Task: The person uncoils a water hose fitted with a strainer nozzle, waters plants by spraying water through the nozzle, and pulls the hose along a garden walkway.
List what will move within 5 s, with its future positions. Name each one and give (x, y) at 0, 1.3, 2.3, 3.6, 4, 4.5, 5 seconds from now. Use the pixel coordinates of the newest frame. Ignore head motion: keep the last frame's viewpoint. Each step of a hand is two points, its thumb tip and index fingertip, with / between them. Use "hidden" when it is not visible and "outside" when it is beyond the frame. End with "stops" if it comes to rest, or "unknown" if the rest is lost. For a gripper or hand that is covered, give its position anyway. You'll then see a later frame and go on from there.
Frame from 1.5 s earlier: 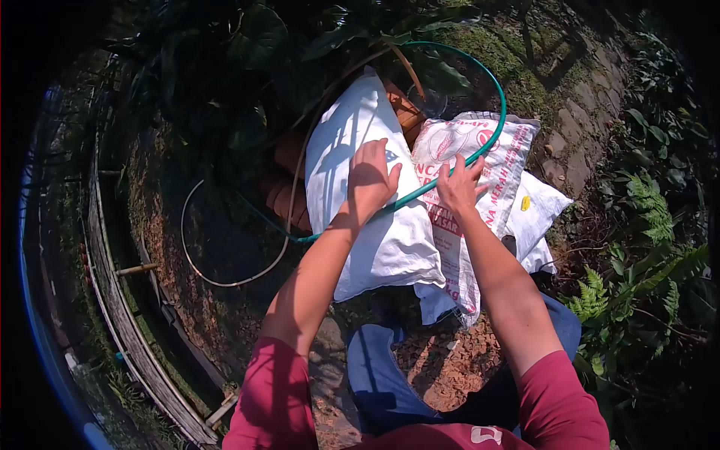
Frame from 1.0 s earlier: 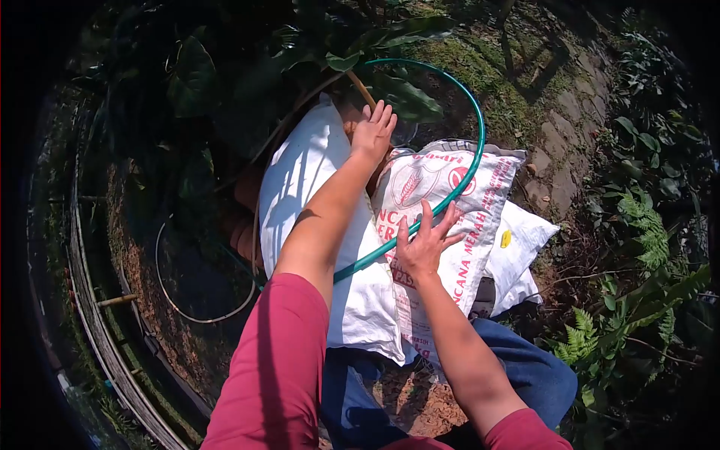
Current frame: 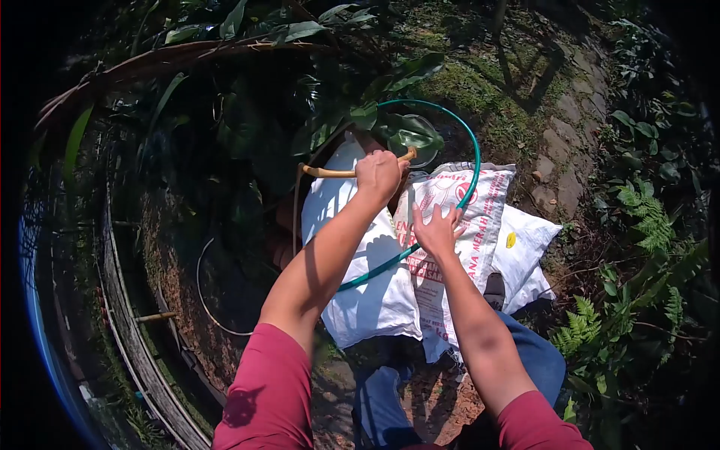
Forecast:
yellow and green water hose with strainer nozzle: (394, 161) (552, 292) (519, 317) hidden hidden hidden hidden
left hand: (407, 164)/(388, 166) (440, 314)/(405, 263) (487, 286)/(480, 262) unknown
right hand: (418, 210)/(440, 207) (503, 192)/(474, 189) (511, 149)/(492, 155) unknown

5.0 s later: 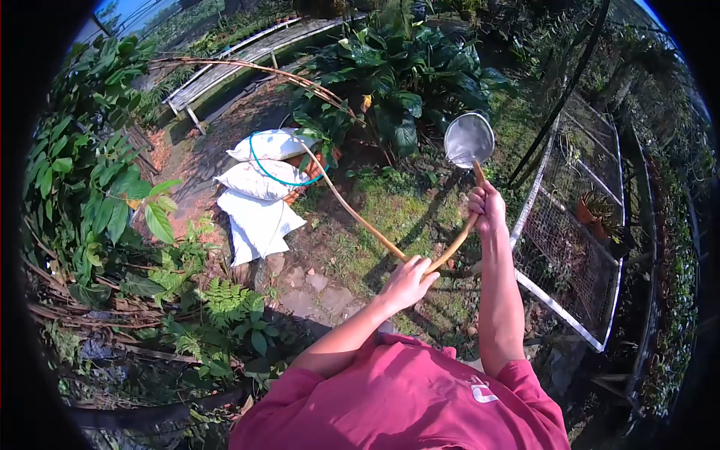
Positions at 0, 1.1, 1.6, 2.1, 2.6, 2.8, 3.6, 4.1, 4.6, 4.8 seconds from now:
yellow and green water hose with strainer nozzle: (479, 173) (576, 216) (622, 266) (624, 260) (624, 220) (620, 218) (634, 192) (598, 219) (567, 267) (550, 257)
left hand: (435, 275)/(428, 264) (468, 388)/(443, 396) (432, 430)/(415, 436) (462, 394)/(445, 398) (543, 335)/(547, 315) (541, 321)/(541, 308) (392, 317)/(384, 319) (402, 350)/(402, 354) (551, 308)/(541, 308) (548, 316)/(544, 315)
right hand: (485, 179)/(484, 186) (562, 208)/(559, 219) (604, 240)/(601, 251) (612, 281)/(610, 268) (610, 238)/(611, 224) (611, 236)/(609, 224) (630, 203)/(625, 199) (587, 218)/(583, 215) (550, 275)/(543, 273) (536, 275)/(527, 269)

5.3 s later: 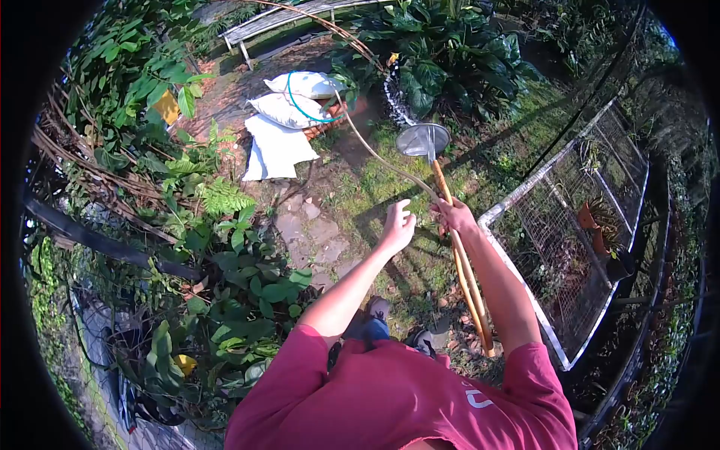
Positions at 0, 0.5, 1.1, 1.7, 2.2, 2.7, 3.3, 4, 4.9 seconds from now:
yellow and green water hose with strainer nozzle: (440, 178) (505, 189) (536, 217) (495, 215) (552, 227) (529, 226) (416, 238) (505, 323) (457, 260)
left hand: (415, 217)/(407, 201) (426, 149)/(432, 154) (429, 222)/(438, 230) (518, 312)/(511, 307) (471, 201)/(457, 221) (416, 166)/(425, 178) (417, 330)/(414, 328) (396, 295)/(421, 301) (457, 350)/(453, 347)
right hand: (440, 198)/(437, 200) (489, 215)/(480, 211) (517, 225)/(511, 234) (495, 242)/(490, 256) (528, 249)/(520, 263) (506, 235)/(490, 244) (383, 248)/(368, 255) (465, 356)/(459, 362) (434, 275)/(417, 285)

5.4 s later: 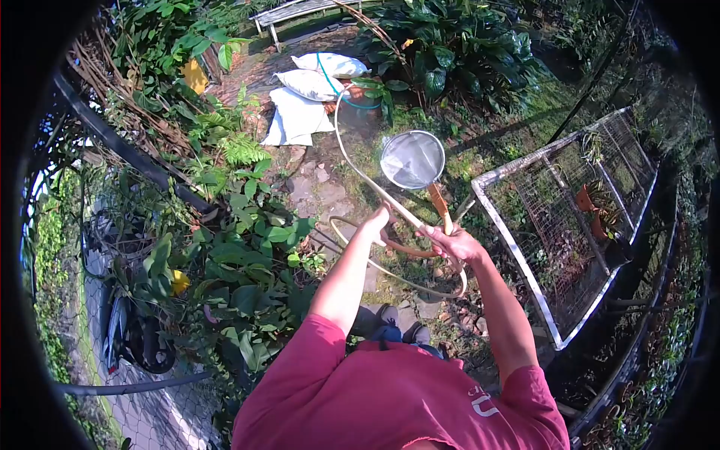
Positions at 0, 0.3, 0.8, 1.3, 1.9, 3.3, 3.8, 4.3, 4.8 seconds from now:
yellow and green water hose with strainer nozzle: (438, 200) (457, 220) (506, 234) (504, 205) (471, 150) (481, 256) (514, 269) (511, 280) (550, 268)
left hand: (386, 194)/(390, 217) (385, 178)/(390, 176) (471, 279)/(472, 279) (418, 228)/(424, 231) (326, 155)/(334, 158) (431, 221)/(441, 229) (457, 369)/(453, 363) (491, 367)/(485, 356) (505, 346)/(496, 339)
right hand: (429, 229)/(420, 236) (446, 248)/(437, 254) (489, 224)/(475, 217) (486, 202)/(477, 209) (459, 154)/(455, 166) (472, 292)/(456, 288) (498, 267)/(475, 270) (486, 278)/(483, 288) (531, 273)/(522, 270)

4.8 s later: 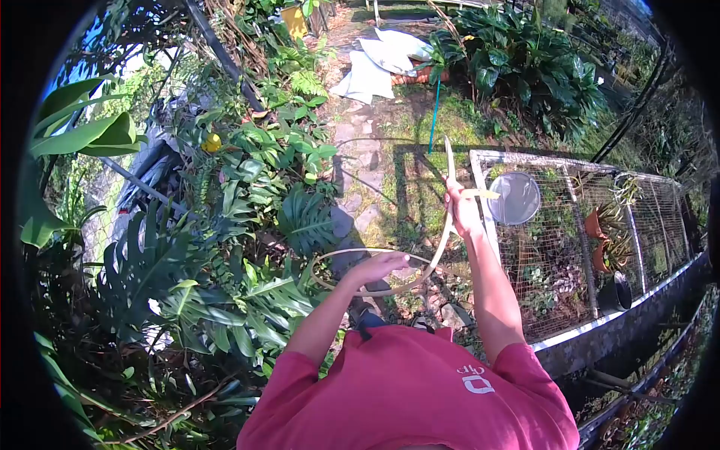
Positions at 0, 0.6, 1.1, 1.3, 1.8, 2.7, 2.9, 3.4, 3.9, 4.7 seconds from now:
yellow and green water hose with strainer nozzle: (477, 193) (484, 216) (453, 163) (434, 174) (428, 166) (453, 106) (450, 96) (458, 108) (471, 99) (437, 84)
left hand: (405, 258)/(407, 259) (418, 159)/(421, 164) (387, 280)/(380, 279) (372, 286)/(370, 284) (391, 127)/(399, 140) (360, 210)/(358, 206) (390, 137)/(386, 135) (441, 89)/(442, 92) (420, 70)/(422, 69) (418, 37)/(423, 39)
right hand: (449, 185)/(442, 181) (458, 200)/(442, 200) (422, 165)/(421, 175) (415, 176)/(415, 185) (377, 171)/(379, 156) (438, 108)/(437, 109) (437, 103)/(435, 105) (433, 94)/(432, 94) (459, 99)/(459, 103) (434, 100)/(430, 106)

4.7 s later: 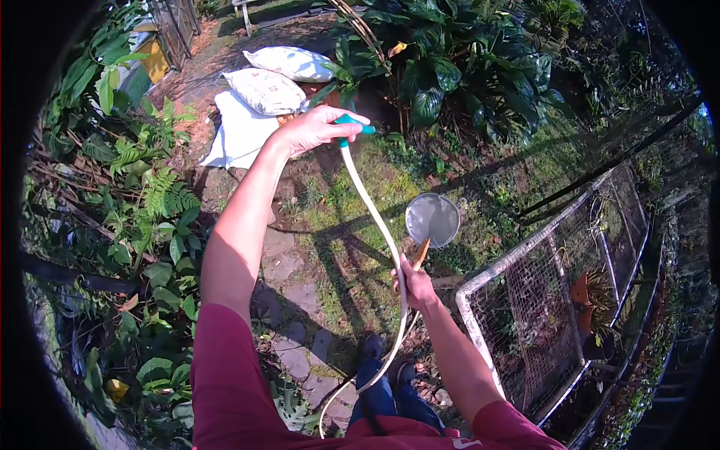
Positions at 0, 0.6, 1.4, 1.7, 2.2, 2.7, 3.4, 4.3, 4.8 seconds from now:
yellow and green water hose with strainer nozzle: (421, 254) (439, 250) (567, 278) (589, 308) (609, 355) (638, 381) (646, 372) (638, 391) (647, 381)
left hand: (360, 131)/(366, 124) (266, 248)/(262, 236) (426, 277)/(419, 252) (592, 307)/(584, 311) (603, 361)/(598, 356) (601, 395)/(585, 402) (555, 400)/(540, 402) (573, 435)/(551, 436) (583, 427)/(561, 429)
right hand: (404, 257)/(396, 268) (422, 250)/(410, 259) (545, 294)/(540, 274) (556, 345)/(551, 335) (609, 376)/(584, 373) (657, 373)/(651, 370) (651, 376)/(653, 366) (637, 388)/(640, 382) (647, 365)/(645, 363)

